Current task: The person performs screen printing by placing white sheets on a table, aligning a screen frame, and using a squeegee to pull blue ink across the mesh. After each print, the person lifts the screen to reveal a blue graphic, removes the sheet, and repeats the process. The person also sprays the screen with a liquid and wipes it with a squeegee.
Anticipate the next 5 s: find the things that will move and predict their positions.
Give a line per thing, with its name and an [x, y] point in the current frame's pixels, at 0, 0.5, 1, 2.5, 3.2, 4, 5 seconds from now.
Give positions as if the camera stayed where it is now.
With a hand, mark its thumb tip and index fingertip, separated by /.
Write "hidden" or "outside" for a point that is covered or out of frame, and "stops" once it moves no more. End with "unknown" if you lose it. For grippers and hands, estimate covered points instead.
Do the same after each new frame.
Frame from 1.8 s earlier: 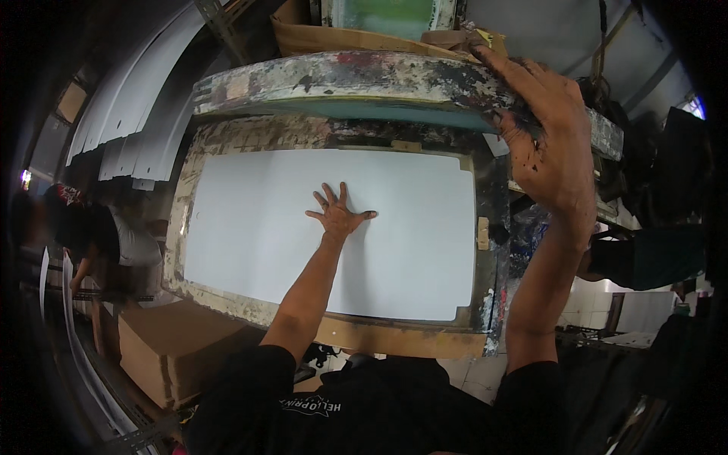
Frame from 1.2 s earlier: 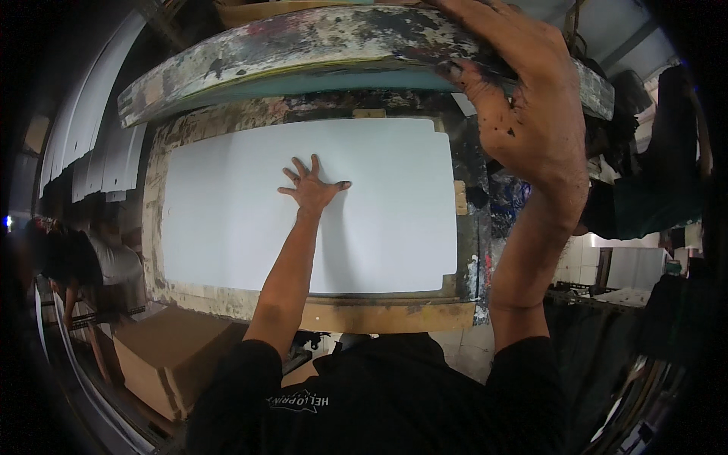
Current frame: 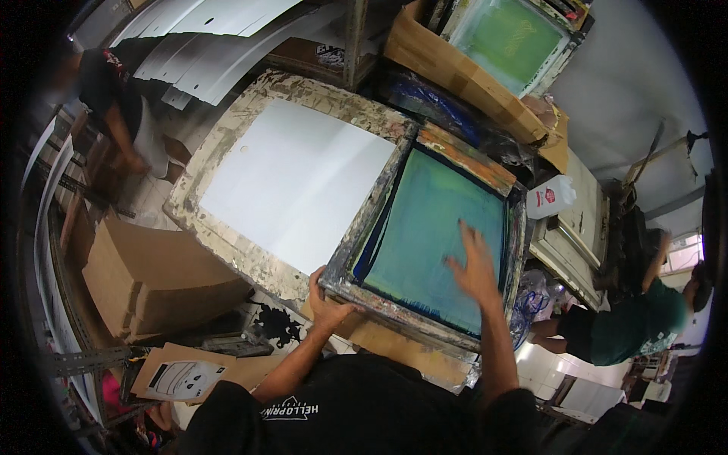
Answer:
screen printing frame with green mesh: [432, 237] [426, 242] [433, 238] [427, 240] [433, 242] [514, 199] [502, 165]
wooden squeegee: [466, 159] [469, 160] [447, 245] [449, 205] [475, 166] hidden hidden
white cardboard sheet: [301, 182] [301, 182] [301, 182] [301, 182] [301, 182] [301, 182] [292, 253]
left hand: [361, 303]/[325, 267] [352, 306]/[326, 278] [353, 301]/[330, 271] [349, 307]/[330, 277] [351, 303]/[325, 274] [305, 213]/[291, 215] [238, 249]/[242, 251]
right hand: [448, 261]/[464, 221] [465, 161]/[465, 144] [442, 246]/[438, 230] [449, 217]/[456, 188] [462, 160]/[468, 135] [561, 247]/[575, 211] [596, 218]/[599, 185]

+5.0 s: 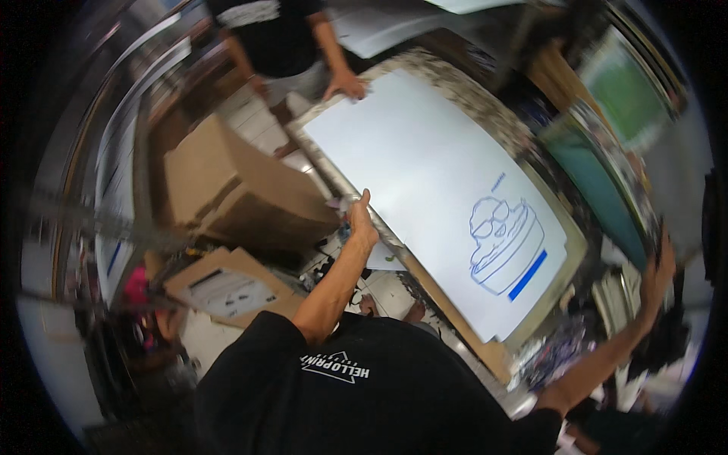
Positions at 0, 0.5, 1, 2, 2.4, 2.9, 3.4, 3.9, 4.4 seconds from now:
screen printing frame with green mesh: [603, 188] [602, 189] [611, 191] [607, 178] [613, 177] [621, 177] [639, 189] [640, 181] [633, 188]
white cardboard sheet: [438, 199] [221, 26] [221, 26] [221, 26] [221, 26] [221, 26] [221, 26] hidden hidden
white cardboard sheet: hidden hidden [244, 125] [305, 104] [388, 161] [442, 218] [449, 214] [465, 206] [468, 207]
left hand: [360, 188]/[359, 192] [254, 169]/[228, 159] [266, 156]/[256, 148] [299, 242]/[295, 221] [465, 251]/[476, 233] [500, 295]/[512, 259] [486, 230]/[481, 188] [500, 221]/[496, 180] [502, 219]/[502, 183]
right hand: [656, 249]/[663, 224] [662, 236]/[667, 218] [662, 240]/[670, 222] [664, 222]/[670, 201] [666, 218]/[671, 196] [666, 214]/[675, 191] [669, 213]/[678, 188] [670, 215]/[678, 184] [660, 232]/[671, 203]

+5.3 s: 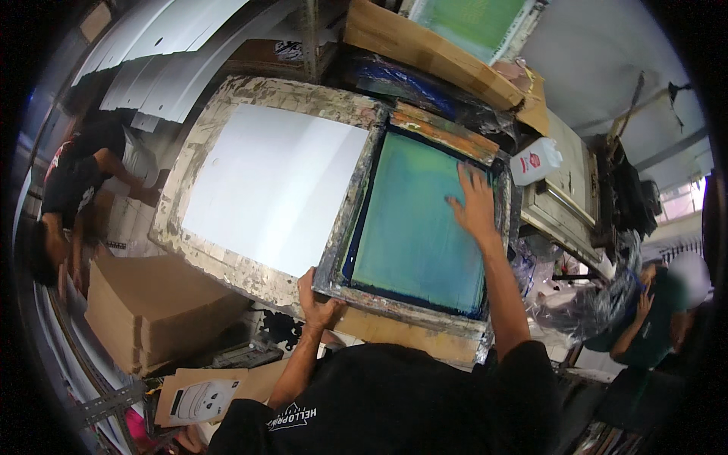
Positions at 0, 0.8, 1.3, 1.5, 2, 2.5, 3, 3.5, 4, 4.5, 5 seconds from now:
screen printing frame with green mesh: [419, 218] [413, 225] [424, 223] [422, 227] [423, 224] [415, 224] [406, 232] [419, 227] [456, 217] [483, 163] [484, 141]
wooden squeegee: [444, 134] [445, 153] [424, 279] [418, 301] [415, 283] [423, 222] [438, 154] [450, 142] [470, 153] hidden hidden
left hand: [345, 295]/[315, 269] [342, 299]/[318, 274] [343, 293]/[319, 267] [344, 292]/[320, 266] [341, 292]/[321, 268] [339, 296]/[322, 273] [336, 302]/[320, 279] [334, 296]/[314, 275] [345, 243]/[297, 208] [131, 337]/[116, 335] [145, 303]/[124, 309]
right hand: [450, 199]/[461, 164] [438, 155]/[434, 140] [422, 277]/[416, 262] [422, 295]/[413, 275] [416, 289]/[412, 259] [427, 233]/[426, 202] [441, 160]/[441, 131] [442, 140]/[446, 109] [492, 297]/[487, 250] [567, 205]/[573, 166] [571, 183]/[575, 140]

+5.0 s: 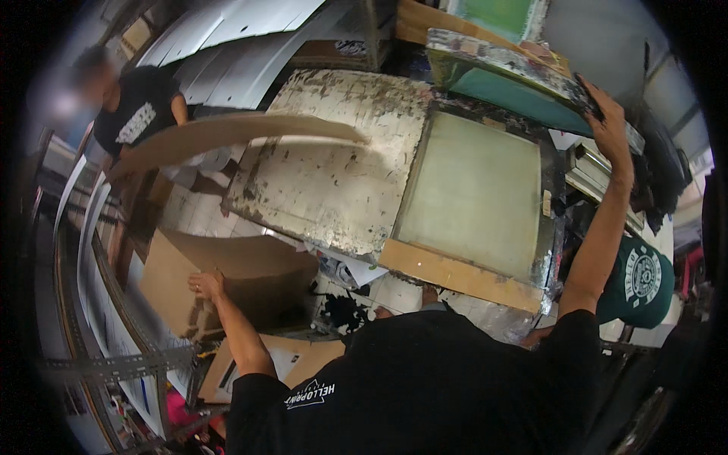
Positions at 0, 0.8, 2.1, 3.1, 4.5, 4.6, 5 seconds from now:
screen printing frame with green mesh: [526, 91] [517, 94] [522, 79] [544, 67] [491, 168] [487, 176] [480, 186]
white cardboard sheet: hidden hidden [312, 180] [419, 186] [365, 146] stops
left hand: [215, 267]/[192, 271] [224, 250]/[205, 249] [403, 240]/[407, 217] [462, 189]/[450, 151] [421, 229]/[397, 196] [417, 241]/[398, 212] [411, 252]/[397, 226]
right hand: [595, 115]/[587, 79] [599, 113]/[592, 86] [600, 94]/[597, 68] [599, 84]/[587, 51] [517, 242]/[519, 201] [510, 210]/[513, 172] [499, 115]/[495, 94]

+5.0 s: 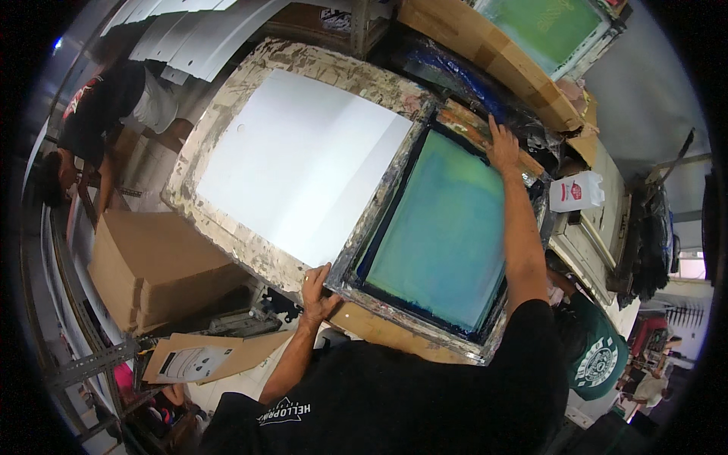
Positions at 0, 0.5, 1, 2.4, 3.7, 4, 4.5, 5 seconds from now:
screen printing frame with green mesh: [438, 233] [439, 239] [449, 238] [434, 240] [502, 242] [557, 210] [554, 168] [556, 160]
wooden squeegee: [489, 139] [482, 171] [429, 313] [467, 195] [531, 194] hidden hidden hidden
left hand: [341, 293]/[328, 264] [344, 290]/[331, 262] [349, 285]/[333, 258] [343, 292]/[334, 267] [349, 240]/[292, 180] [164, 254]/[147, 243] [159, 263]/[134, 262] [152, 255]/[129, 255]
right hand: [488, 144]/[491, 118] [477, 171]/[475, 154] [431, 302]/[428, 284] [466, 204]/[473, 172] [542, 313]/[554, 274] [610, 270]/[638, 228] [632, 229]/[648, 195] [628, 222]/[643, 183]

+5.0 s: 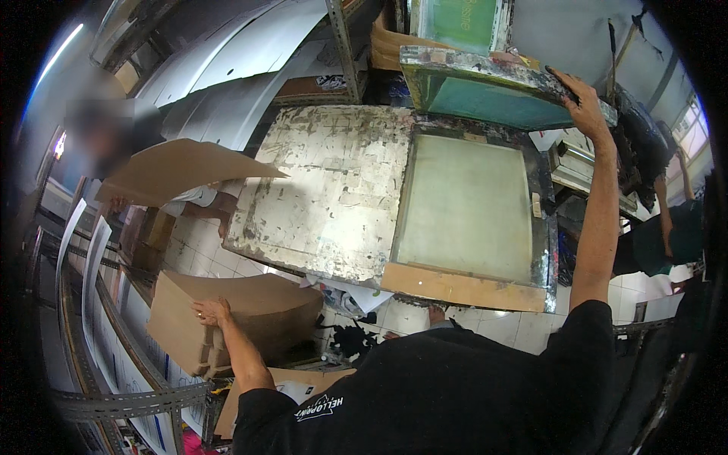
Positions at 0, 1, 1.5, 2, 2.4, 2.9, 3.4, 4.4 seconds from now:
screen printing frame with green mesh: [503, 93] [496, 95] [492, 91] [491, 87] [498, 91] [507, 82] [509, 73] [495, 77]
white cardboard sheet: hidden [216, 278] [194, 266] [308, 216] [377, 225] [389, 227] [396, 218] [410, 202]
left hand: [220, 299]/[195, 302] [224, 285]/[214, 286] [199, 298]/[185, 288] [401, 248]/[393, 226] [505, 285]/[511, 248] [431, 225]/[403, 197] unknown
right hand: [568, 98]/[556, 69] [573, 102]/[564, 76] [570, 93]/[559, 68] [569, 91]/[559, 67] [565, 90]/[555, 63] [563, 82]/[552, 56] [568, 76]/[555, 51] [563, 75]/[554, 50]

